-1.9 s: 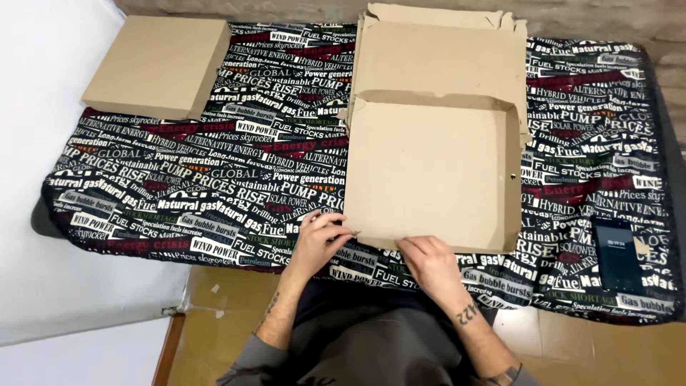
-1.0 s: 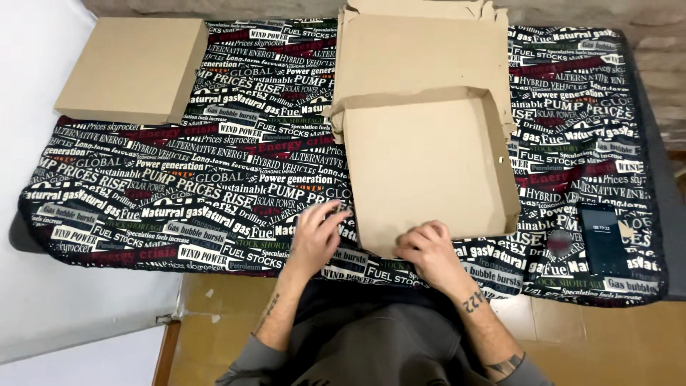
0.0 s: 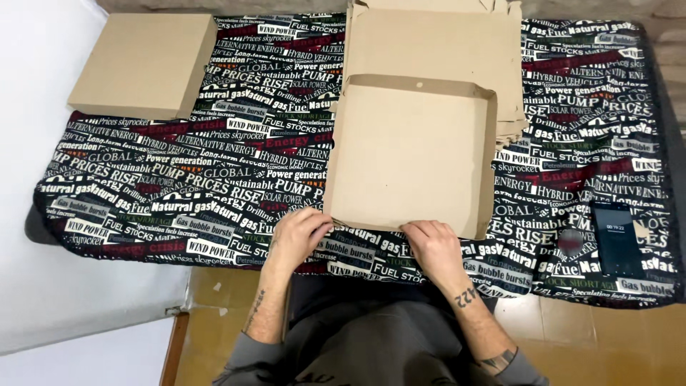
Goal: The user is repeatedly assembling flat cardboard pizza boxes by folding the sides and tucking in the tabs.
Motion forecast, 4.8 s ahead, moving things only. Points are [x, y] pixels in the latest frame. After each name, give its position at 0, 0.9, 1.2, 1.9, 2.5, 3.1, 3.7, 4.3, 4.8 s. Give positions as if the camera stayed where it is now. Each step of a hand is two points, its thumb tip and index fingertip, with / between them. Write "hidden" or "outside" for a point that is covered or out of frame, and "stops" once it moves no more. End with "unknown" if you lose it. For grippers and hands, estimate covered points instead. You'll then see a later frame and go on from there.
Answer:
brown cardboard pizza box lid: [411, 157] [415, 161] [397, 162] [247, 177] [238, 174] stops
brown cardboard pizza box base: [433, 47] [433, 47] [433, 47] [433, 47] [433, 47] [448, 62] [447, 64] [455, 64] [434, 145]
left hand: [328, 226]/[332, 222] [350, 236]/[342, 214] [323, 230]/[322, 226] [184, 248]/[180, 244] [311, 160]/[310, 138] [369, 131]/[374, 111] [367, 127]/[371, 117] [377, 112]/[380, 112] [372, 240]/[369, 213]
right hand: [408, 233]/[404, 230] [412, 238]/[408, 235] [405, 241]/[413, 222] [445, 223]/[444, 216] [443, 223]/[440, 218] [446, 224]/[442, 217] [447, 222]/[443, 216] [449, 222]/[450, 204] [418, 220]/[420, 215]

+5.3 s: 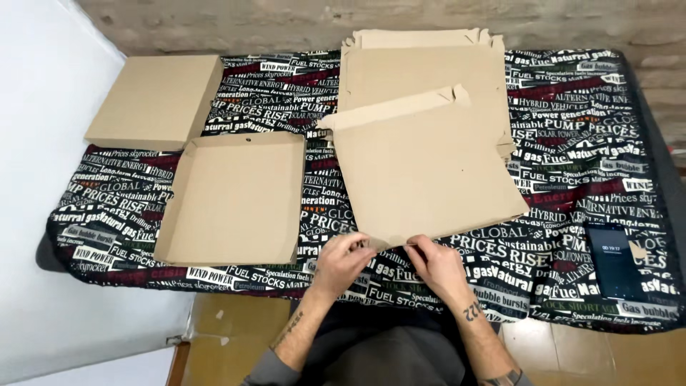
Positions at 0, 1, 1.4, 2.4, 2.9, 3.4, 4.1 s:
brown cardboard pizza box base: [423, 172] [429, 181] [426, 177] [407, 190] [423, 195] [432, 192] [430, 193]
left hand: [375, 249]/[374, 250] [348, 258]/[344, 234] [344, 256]/[349, 249] [332, 251]/[332, 229] [349, 295]/[348, 261] [380, 262]/[375, 263] [365, 260]/[362, 261]
right hand: [407, 250]/[409, 245] [510, 222]/[500, 211] [407, 254]/[406, 242] [490, 225]/[479, 221] [397, 264]/[395, 255] [401, 263]/[399, 259] [402, 268]/[398, 266]

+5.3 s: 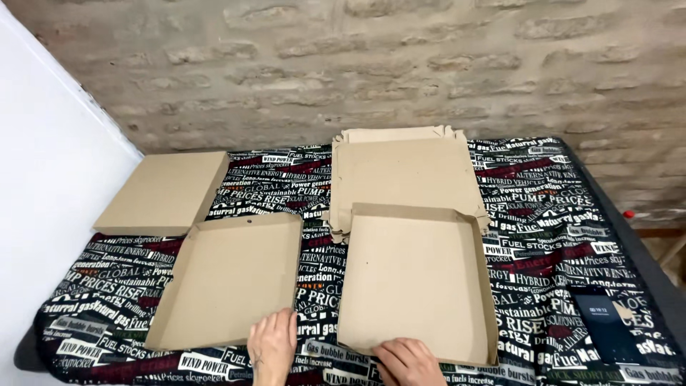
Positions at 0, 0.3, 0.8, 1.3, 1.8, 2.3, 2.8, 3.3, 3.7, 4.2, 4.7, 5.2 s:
brown cardboard pizza box lid: [230, 281] [260, 238] [433, 231] [461, 270] [419, 287] [412, 277] [412, 264] [412, 318] [418, 324] [417, 322] [417, 320] [417, 334]
brown cardboard pizza box base: [416, 283] [416, 284] [385, 275] [357, 266] [357, 266] [412, 275] [412, 265] hidden hidden hidden hidden hidden
left hand: [298, 317]/[293, 314] [265, 333]/[265, 326] [284, 326]/[311, 290] [358, 331]/[360, 315] [352, 346]/[334, 340] [351, 330]/[330, 310] [348, 281]/[335, 266] [344, 301]/[334, 311] [354, 261]/[344, 269] [355, 256]/[344, 249] [361, 253]/[350, 251] [352, 255]/[345, 259]
right hand: [374, 363]/[375, 348] [396, 362]/[394, 344] [484, 349]/[481, 312] [532, 355]/[529, 337] [502, 360]/[504, 348] [482, 340]/[492, 323] [466, 303]/[483, 291] [474, 315]/[477, 315] [463, 266]/[473, 275] [470, 258]/[469, 264] [472, 254]/[470, 259] [466, 257]/[470, 262]

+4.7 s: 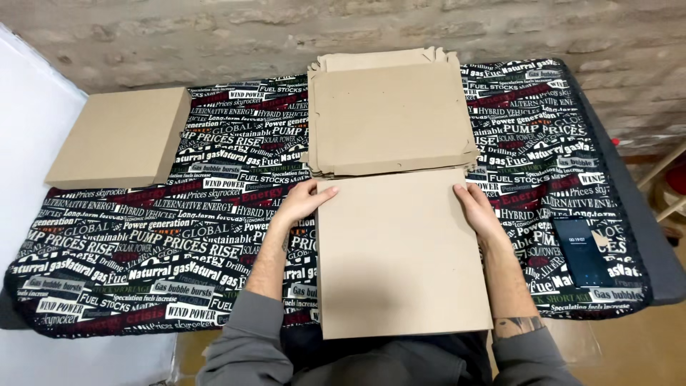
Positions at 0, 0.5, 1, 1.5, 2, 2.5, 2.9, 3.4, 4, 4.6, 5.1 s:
brown cardboard pizza box lid: [401, 253] [400, 265] [389, 271] [341, 210] [217, 168] [119, 139] [108, 127] [100, 122] [91, 111] [98, 118] [98, 118]
left hand: [342, 190]/[331, 188] [333, 192]/[326, 197] [302, 233]/[299, 219] [304, 292]/[282, 266] [210, 229]/[199, 222] [123, 176]/[123, 187] [174, 159]/[125, 148] [150, 170]/[114, 149] [146, 147]/[107, 143] [346, 182]/[341, 166] [343, 159]/[344, 158]
right hand: [458, 185]/[456, 190] [452, 188]/[456, 193] [436, 192]/[441, 186] [426, 180]/[431, 178] [381, 208]/[374, 202] [401, 262]/[400, 240] [401, 256]/[399, 240] [401, 257]/[401, 244] [397, 261]/[393, 245] stops

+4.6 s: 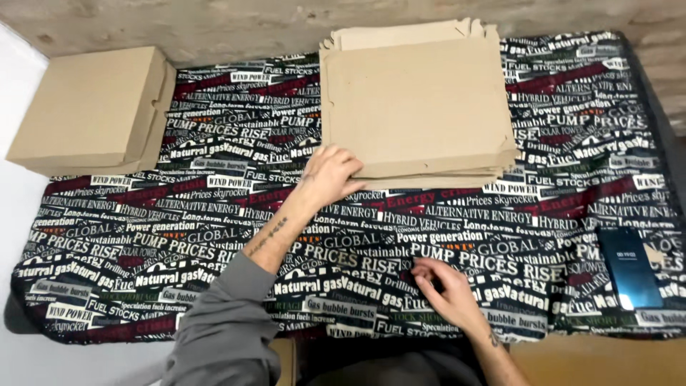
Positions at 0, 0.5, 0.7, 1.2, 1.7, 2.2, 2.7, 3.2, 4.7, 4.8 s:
brown cardboard pizza box lid: [414, 102] [419, 105] [421, 137] [407, 171] [417, 185] [374, 205] [372, 211] [367, 207] [396, 245] [396, 245]
left hand: [366, 188]/[360, 170] [363, 167]/[364, 165] [374, 217]/[377, 213] [354, 283]/[352, 280] [371, 281]/[371, 276] [319, 280]/[322, 273] [436, 323]/[431, 324] [419, 316]/[408, 325] [342, 174]/[342, 152] [338, 176]/[340, 166]
right hand: [418, 279]/[414, 261] [423, 280]/[420, 261] [432, 267]/[446, 238] [405, 259]/[408, 252] [396, 282]/[392, 270] [475, 292]/[470, 269] [445, 290]/[438, 275] [421, 291]/[429, 286] [483, 174]/[476, 169] [485, 174]/[483, 169]

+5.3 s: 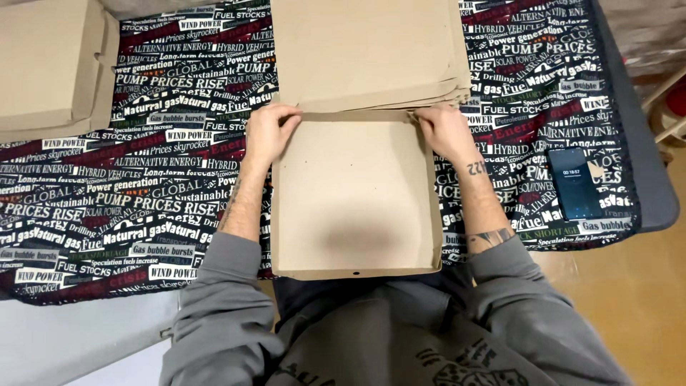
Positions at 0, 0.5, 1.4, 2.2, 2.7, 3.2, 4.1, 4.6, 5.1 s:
brown cardboard pizza box lid: [355, 193] [352, 199] [208, 200] [157, 182] stops
brown cardboard pizza box base: [367, 45] [367, 45] [367, 45] [367, 45] [352, 39] [362, 121] [367, 128] [363, 132] [331, 142]
left hand: [298, 117]/[302, 111] [280, 172]/[263, 164] [122, 237]/[117, 236] [303, 121]/[300, 106] [310, 104]/[314, 99] [331, 212]/[337, 207] [339, 220]/[336, 207] [306, 221]/[310, 219] [344, 235]/[340, 219]
right hand: [421, 117]/[413, 113] [420, 148]/[431, 140] [370, 200]/[362, 183] [363, 209]/[356, 196] [360, 210]/[352, 196] [380, 202]/[380, 182] [373, 213]/[374, 205] [466, 176]/[465, 175] [420, 197]/[408, 191]

